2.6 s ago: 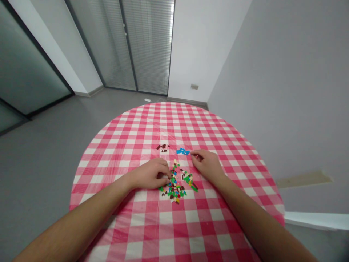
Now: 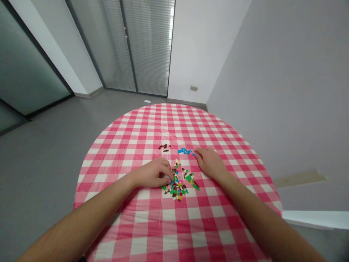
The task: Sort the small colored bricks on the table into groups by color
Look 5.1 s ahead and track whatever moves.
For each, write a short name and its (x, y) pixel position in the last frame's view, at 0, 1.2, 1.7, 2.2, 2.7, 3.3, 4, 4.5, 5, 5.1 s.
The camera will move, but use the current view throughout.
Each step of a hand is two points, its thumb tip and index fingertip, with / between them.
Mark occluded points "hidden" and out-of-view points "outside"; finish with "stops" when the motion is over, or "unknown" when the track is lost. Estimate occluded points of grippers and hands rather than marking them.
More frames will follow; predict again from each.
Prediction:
small blue brick: hidden hidden (174, 176) (173, 170) (184, 156) (189, 154) stops
left hand: (170, 181)/(174, 183) (170, 185)/(170, 186) (173, 177)/(173, 178) (173, 172)/(170, 171) (173, 165)/(172, 167) (165, 164)/(169, 164) (165, 164)/(169, 164) (156, 177)/(161, 181) (159, 183)/(162, 188) (160, 184)/(162, 188)
right hand: (196, 154)/(195, 152) (197, 154)/(194, 149) (194, 158)/(189, 155) (177, 176)/(173, 177) (187, 158)/(185, 156) (191, 156)/(189, 154) (193, 156)/(191, 154) (193, 156)/(191, 154) (192, 161)/(189, 162) (192, 163)/(189, 163)

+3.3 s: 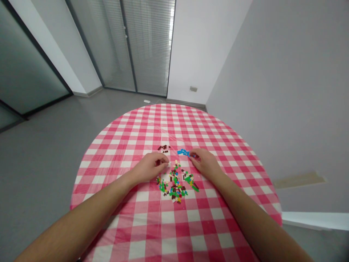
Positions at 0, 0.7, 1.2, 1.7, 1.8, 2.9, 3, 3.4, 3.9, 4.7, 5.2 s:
small blue brick: hidden hidden hidden hidden hidden (175, 170) (176, 170) (177, 173) (192, 155) (195, 153) (194, 154)
left hand: (165, 165)/(168, 165) (164, 165)/(168, 166) (156, 179)/(160, 183) (158, 185)/(161, 190) (159, 186)/(161, 190) (173, 171)/(174, 172) (173, 170)/(174, 172) (177, 175)/(175, 177) (175, 168)/(173, 169) (168, 165)/(167, 167) (164, 167)/(168, 167)
right hand: (190, 157)/(189, 155) (193, 157)/(191, 156) (193, 157)/(191, 156) (192, 163)/(188, 163) (192, 164)/(188, 165) (186, 171)/(183, 171) (185, 174)/(181, 173) (181, 177)/(178, 177) (194, 157)/(191, 157) (197, 154)/(194, 154) (197, 154)/(194, 153)

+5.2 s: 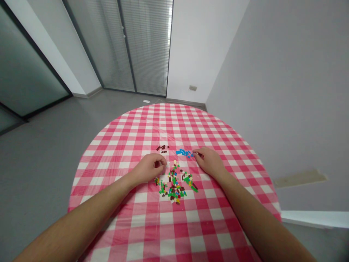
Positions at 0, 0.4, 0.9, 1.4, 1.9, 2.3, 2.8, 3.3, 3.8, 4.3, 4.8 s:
small white brick: hidden hidden hidden hidden (190, 173) (192, 173) (192, 171) (195, 147) hidden hidden hidden
left hand: (162, 167)/(165, 168) (166, 167)/(172, 164) (169, 167)/(172, 167) (168, 168)/(171, 167) (163, 166)/(171, 165) (164, 167)/(171, 166) (164, 166)/(171, 166) (163, 167)/(170, 166) (167, 168)/(173, 166) stops
right hand: (195, 154)/(193, 153) (187, 168)/(183, 168) (196, 178)/(189, 180) (193, 178)/(189, 182) (193, 173)/(190, 176) (194, 173)/(193, 177) (194, 172)/(192, 174) (195, 147)/(194, 149) (181, 165)/(178, 167) (175, 180)/(174, 183) (177, 163)/(175, 166)

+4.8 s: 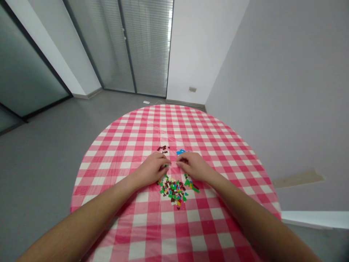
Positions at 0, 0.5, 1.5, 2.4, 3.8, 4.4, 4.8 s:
small pink brick: (177, 162) (173, 159) (173, 155) hidden hidden hidden hidden
left hand: (168, 167)/(172, 166) (168, 167)/(171, 166) (165, 165)/(172, 165) (152, 175)/(158, 179) (157, 176)/(159, 182) (173, 169)/(172, 172) (173, 168)/(173, 172)
right hand: (178, 163)/(176, 166) (175, 158)/(177, 165) (174, 156)/(173, 158) (176, 176)/(174, 178) (178, 178)/(178, 181) (175, 172)/(173, 173) (176, 170)/(174, 172)

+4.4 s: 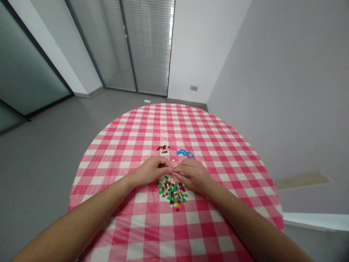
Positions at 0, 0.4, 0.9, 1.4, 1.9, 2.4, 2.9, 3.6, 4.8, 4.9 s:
small pink brick: (172, 170) (173, 169) (176, 166) (178, 162) (179, 162) (175, 164) hidden hidden hidden hidden
left hand: (172, 170)/(171, 173) (172, 169)/(172, 173) (171, 168)/(174, 167) (163, 163)/(166, 163) (162, 163)/(166, 163) (162, 162)/(165, 164) (158, 167)/(165, 168) (158, 178)/(160, 183) (168, 173)/(162, 169) (168, 175)/(161, 170)
right hand: (174, 173)/(172, 174) (175, 172)/(173, 173) (177, 167)/(176, 170) (179, 164)/(178, 167) (181, 165)/(179, 167) (179, 167)/(175, 166) (179, 166)/(174, 165) (178, 167)/(175, 167) (172, 175)/(169, 174) (172, 176)/(169, 175)

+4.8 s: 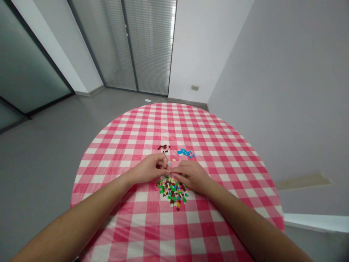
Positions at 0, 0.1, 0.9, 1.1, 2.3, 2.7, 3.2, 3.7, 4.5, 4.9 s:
small pink brick: (170, 171) (171, 172) (172, 174) (173, 173) (181, 166) (178, 168) (178, 167) (177, 164) hidden hidden
left hand: (169, 173)/(163, 169) (169, 174)/(162, 169) (171, 176)/(163, 172) (170, 175)/(164, 171) (167, 166)/(163, 168) (166, 165)/(161, 167) (166, 165)/(162, 167) (165, 165)/(162, 167) (165, 166)/(162, 167) (163, 170)/(164, 171)
right hand: (173, 175)/(170, 174) (173, 176)/(170, 175) (174, 176)/(174, 178) (176, 175)/(176, 177) (183, 169)/(184, 172) (181, 171)/(183, 175) (182, 170)/(181, 172) (180, 168)/(178, 168) (179, 165)/(176, 163) (180, 169)/(177, 169)

